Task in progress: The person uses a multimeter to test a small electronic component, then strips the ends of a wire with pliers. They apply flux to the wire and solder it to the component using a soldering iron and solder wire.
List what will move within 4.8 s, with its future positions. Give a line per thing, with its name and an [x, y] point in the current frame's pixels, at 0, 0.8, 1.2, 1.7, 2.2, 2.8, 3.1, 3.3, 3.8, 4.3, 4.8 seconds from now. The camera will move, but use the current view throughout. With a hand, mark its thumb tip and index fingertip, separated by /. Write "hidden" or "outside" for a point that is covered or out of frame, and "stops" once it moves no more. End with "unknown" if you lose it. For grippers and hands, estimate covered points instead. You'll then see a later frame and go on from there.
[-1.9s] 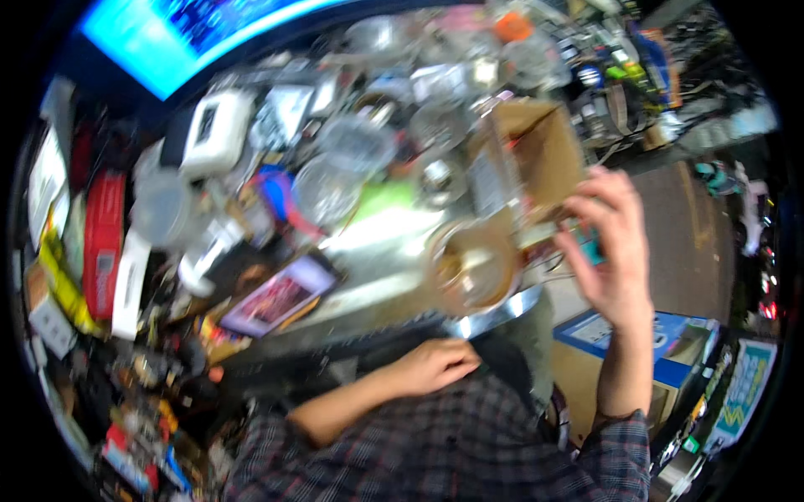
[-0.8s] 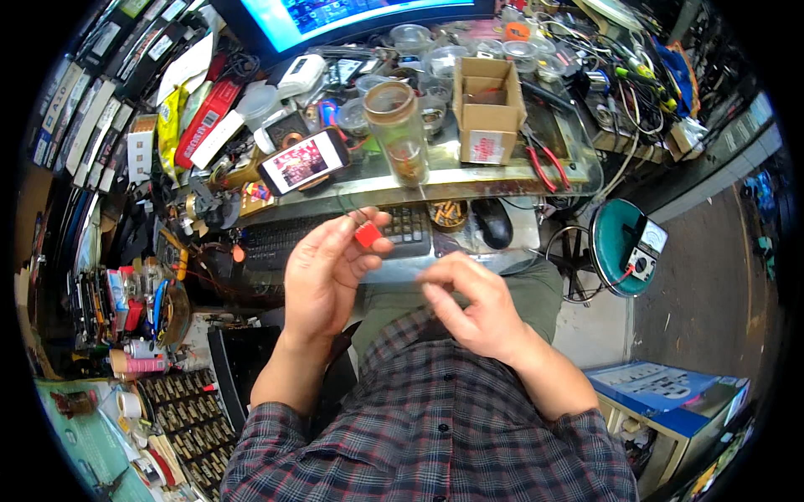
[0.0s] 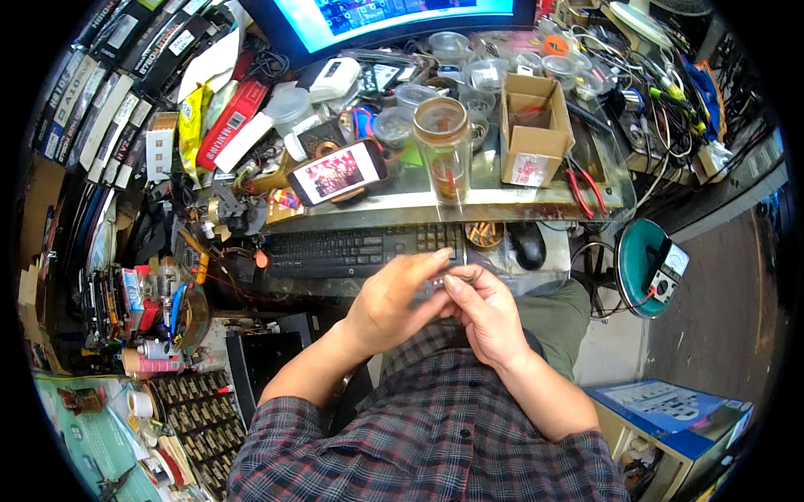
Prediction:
multicolored cigarette lighter: [285, 200] [282, 203] [419, 295] [453, 283] [583, 287] [558, 291] [567, 289] [567, 287] [560, 293] [552, 298] [556, 299]
small red switch with thin green wires: [440, 281] [448, 287] [458, 286] [477, 277] [479, 270] [501, 292] [498, 279] [500, 283] [498, 285] [503, 290] hidden
left hand: [440, 294]/[441, 251] [275, 207]/[270, 198] [420, 287]/[429, 276] [477, 286]/[475, 287] [480, 278]/[480, 281] [515, 300]/[515, 291] [510, 281]/[510, 286] [511, 284]/[511, 292] [519, 304]/[520, 290] stops
right hand: [451, 281]/[441, 272] [456, 287]/[449, 285] [467, 289]/[470, 281] [496, 287]/[521, 257] [579, 280]/[586, 259] [542, 284]/[527, 277] [554, 277]/[538, 272] [553, 278]/[538, 273] [539, 286]/[531, 283] [530, 298]/[534, 285] [532, 291]/[531, 281]

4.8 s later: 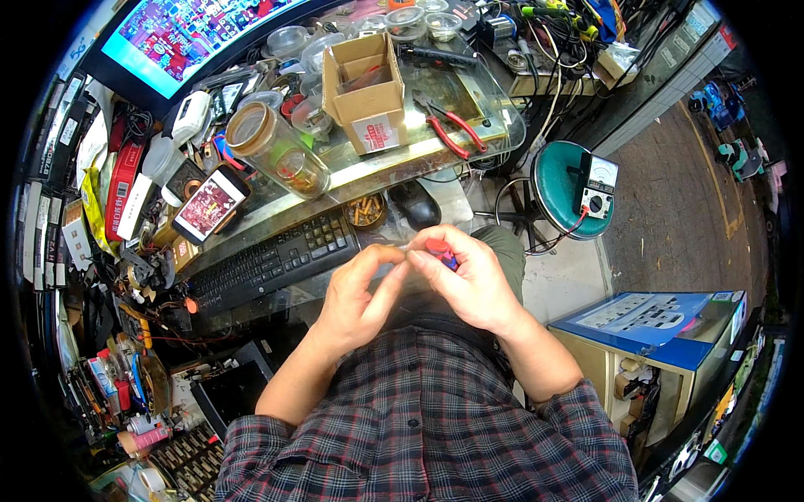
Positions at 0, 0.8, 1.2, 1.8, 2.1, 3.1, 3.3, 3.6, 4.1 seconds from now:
multicolored cigarette lighter: [446, 259] [434, 255] [431, 256] [422, 254] [440, 241] [457, 254] [462, 252] [466, 253] [460, 243]
small red switch with thin green wires: hidden hidden hidden hidden [402, 251] [385, 241] [380, 241] [387, 233] [391, 227]
left hand: [403, 271]/[402, 259] [395, 262]/[398, 257] [395, 259]/[399, 260] [389, 251]/[394, 252] [403, 266]/[402, 236] [391, 243]/[385, 216] [394, 242]/[388, 217] [393, 235]/[395, 216] [395, 231]/[401, 208]
right hand: [415, 259]/[414, 248] [413, 259]/[417, 247] [411, 261]/[415, 245] [411, 262]/[417, 247] [422, 241]/[425, 233] [465, 245]/[456, 242] [481, 217]/[463, 223] [466, 228]/[443, 237] [441, 245]/[449, 242]

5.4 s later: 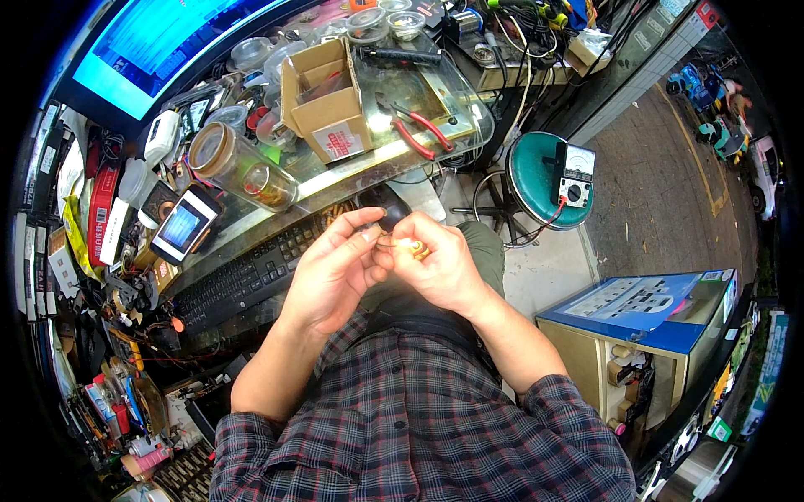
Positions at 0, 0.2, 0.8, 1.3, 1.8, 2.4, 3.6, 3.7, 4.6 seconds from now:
multicolored cigarette lighter: [418, 251] [418, 252] [439, 244] [439, 245] [428, 254] [450, 236] [451, 225] [479, 206] [432, 242]
small red switch with thin green wires: [367, 232] [366, 232] [346, 227] [348, 230] hidden hidden hidden hidden hidden
left hand: [369, 229]/[379, 213] [368, 230]/[377, 214] [353, 227]/[360, 205] [360, 231]/[365, 209] [389, 270]/[381, 255] [375, 264]/[379, 264] [379, 264]/[381, 264] [377, 263]/[379, 265] [376, 255]/[382, 258]
right hand: [389, 246]/[396, 241] [387, 247]/[392, 241] [404, 255]/[403, 233] [411, 254]/[404, 238] [406, 261]/[404, 247] [431, 240]/[422, 222] [431, 224]/[436, 206] [440, 218]/[445, 202] [396, 253]/[393, 240]

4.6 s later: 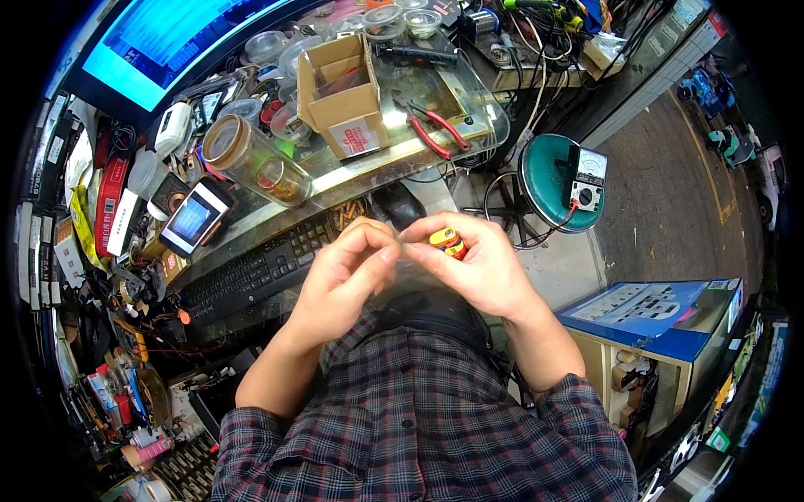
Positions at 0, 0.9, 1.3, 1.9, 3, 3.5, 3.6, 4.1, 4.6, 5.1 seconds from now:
multicolored cigarette lighter: [447, 242] [453, 236] [459, 241] [449, 222] [463, 228] [461, 242] [460, 248] [441, 230] [453, 255] [450, 258]
small red switch with thin green wires: hidden [383, 244] [363, 231] [371, 227] [386, 234] [392, 244] [396, 243] [398, 237] [407, 237] [405, 237]
left hand: [391, 254]/[396, 257] [384, 249]/[395, 232] [377, 231]/[381, 212] [388, 228]/[387, 208] [400, 236]/[397, 223] [409, 246]/[403, 234] [413, 247]/[408, 235] [416, 242]/[412, 228] stops
right hand: [412, 252]/[408, 239] [420, 235]/[413, 233] [427, 240]/[419, 236] [445, 225]/[427, 212] [447, 225]/[434, 234] [441, 248]/[449, 234] [436, 252]/[449, 242] [431, 245]/[439, 222] [429, 258]/[448, 249] [428, 268]/[440, 256]

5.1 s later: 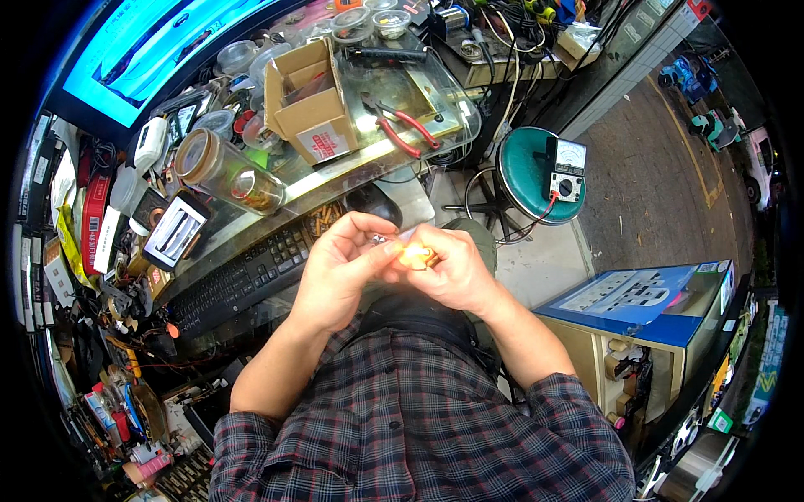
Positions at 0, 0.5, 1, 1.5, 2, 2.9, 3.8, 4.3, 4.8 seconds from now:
multicolored cigarette lighter: [426, 257] [427, 259] [425, 262] [427, 262] [445, 254] [462, 219] [440, 247] [475, 198] [429, 129]
small red switch with thin green wires: [378, 238] [374, 239] [371, 242] [371, 240] [367, 249] [332, 237] [361, 253] [325, 243] [343, 270]
left hand: [391, 245]/[391, 229] [387, 245]/[384, 228] [387, 246]/[382, 230] [386, 245]/[380, 228] [385, 254]/[374, 232] [348, 236]/[335, 226] [380, 259]/[370, 241] [342, 243]/[328, 231] [361, 264]/[352, 253]
right hand: [404, 269]/[415, 256] [402, 267]/[414, 257] [403, 267]/[414, 260] [400, 265]/[413, 255] [411, 258]/[409, 248] [438, 217]/[434, 212] [417, 268]/[412, 256] [447, 204]/[453, 196] [433, 143]/[429, 117]

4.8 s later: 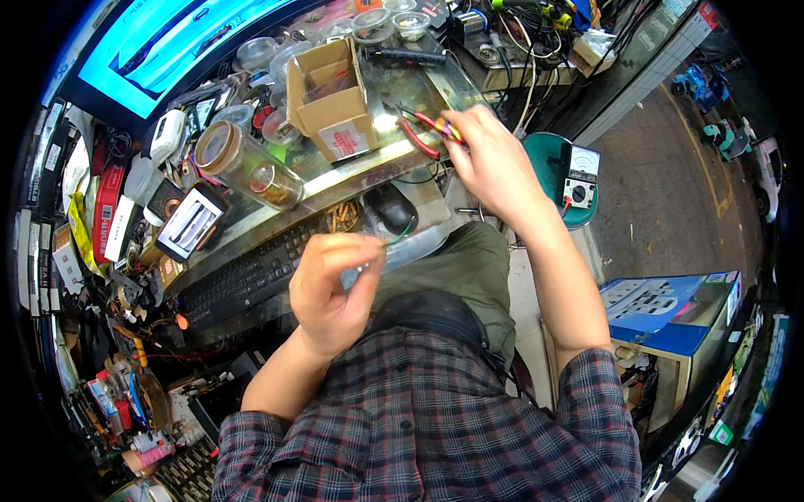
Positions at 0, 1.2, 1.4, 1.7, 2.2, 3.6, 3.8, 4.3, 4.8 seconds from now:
multicolored cigarette lighter: [450, 131] [439, 110] stops
small red switch with thin green wires: [362, 266] [380, 229] [382, 230] [400, 231] [410, 218] [461, 140] stops
left hand: [380, 260]/[372, 249] [390, 231]/[385, 215] [391, 230]/[389, 214] [396, 232]/[401, 226] [400, 216]/[403, 214] [381, 240]/[389, 209] [379, 278]/[378, 253] [366, 303]/[369, 285] [366, 292]/[365, 265]
right hand: [453, 144]/[450, 119] [438, 229]/[420, 216] [431, 226]/[420, 221] [422, 221]/[415, 219] [431, 209]/[422, 209] [487, 171]/[478, 169] [456, 203]/[451, 201] [458, 92]/[459, 91] [437, 79]/[442, 80]

